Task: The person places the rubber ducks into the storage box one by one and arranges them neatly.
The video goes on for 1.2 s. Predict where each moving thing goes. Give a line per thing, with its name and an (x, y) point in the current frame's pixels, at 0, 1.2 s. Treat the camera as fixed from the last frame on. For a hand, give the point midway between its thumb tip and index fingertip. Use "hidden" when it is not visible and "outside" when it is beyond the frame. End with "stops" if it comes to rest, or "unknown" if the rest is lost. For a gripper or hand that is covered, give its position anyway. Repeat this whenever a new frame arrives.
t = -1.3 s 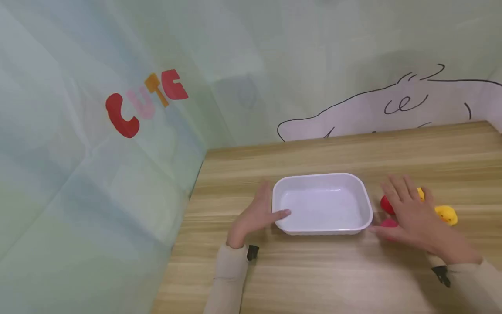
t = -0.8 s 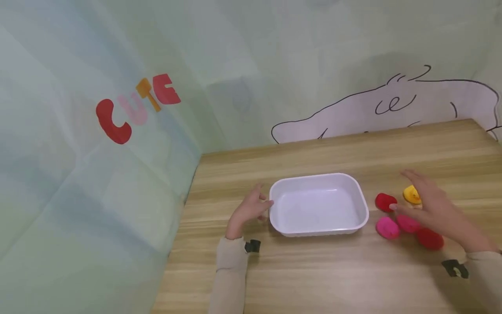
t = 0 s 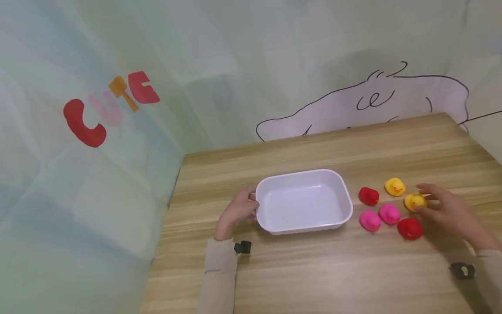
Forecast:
yellow rubber duck: (415, 202) (385, 184)
right hand: (401, 197) (374, 180)

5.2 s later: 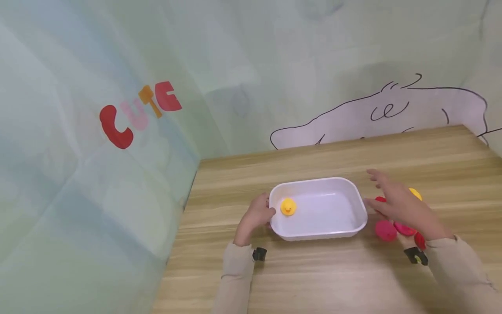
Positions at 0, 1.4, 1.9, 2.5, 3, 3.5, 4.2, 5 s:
yellow rubber duck: (415, 194) (410, 195) (391, 184) (335, 178) (313, 184) (307, 194) (308, 203) (309, 203)
right hand: (354, 187) (396, 192) (376, 182) (323, 178) (301, 185) (294, 195) (295, 203) (330, 176)

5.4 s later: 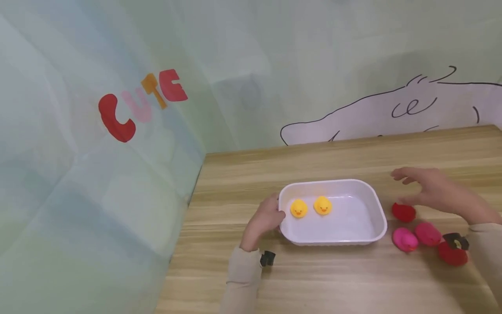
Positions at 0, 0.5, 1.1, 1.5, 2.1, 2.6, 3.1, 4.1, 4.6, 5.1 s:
red rubber duck: (403, 211) (403, 211) (404, 210) (415, 200) (392, 192) (348, 196) (342, 204) stops
right hand: (381, 189) (396, 203) (394, 207) (402, 199) (380, 191) (339, 195) (333, 201) (337, 201) (366, 202) (404, 216)

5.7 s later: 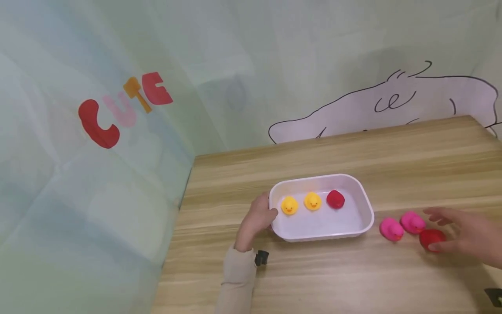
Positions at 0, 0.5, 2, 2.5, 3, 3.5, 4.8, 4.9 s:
red rubber duck: (432, 240) (433, 240) (388, 203) (336, 204) (305, 212) (293, 221) stops
right hand: (413, 226) (416, 233) (373, 203) (322, 205) (291, 212) (277, 223) (290, 220) (294, 218)

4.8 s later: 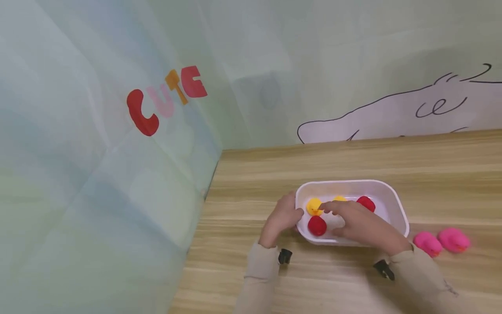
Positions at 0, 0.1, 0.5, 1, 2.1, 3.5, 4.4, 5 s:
pink rubber duck: (454, 240) (454, 240) (454, 240) hidden (455, 237) (365, 214) (344, 225) (345, 225)
right hand: (315, 221) (320, 220) (347, 215) (396, 211) (437, 231) (349, 214) (327, 222) (333, 219)

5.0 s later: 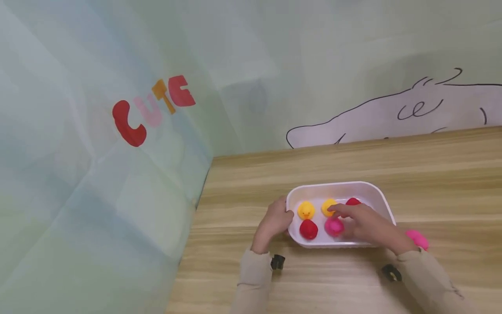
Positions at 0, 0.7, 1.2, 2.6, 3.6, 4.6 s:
pink rubber duck: (417, 240) (417, 240) (417, 240) (413, 222) (362, 219) (365, 225)
right hand: (323, 222) (362, 213) (396, 219) (395, 215) (347, 213) (345, 220)

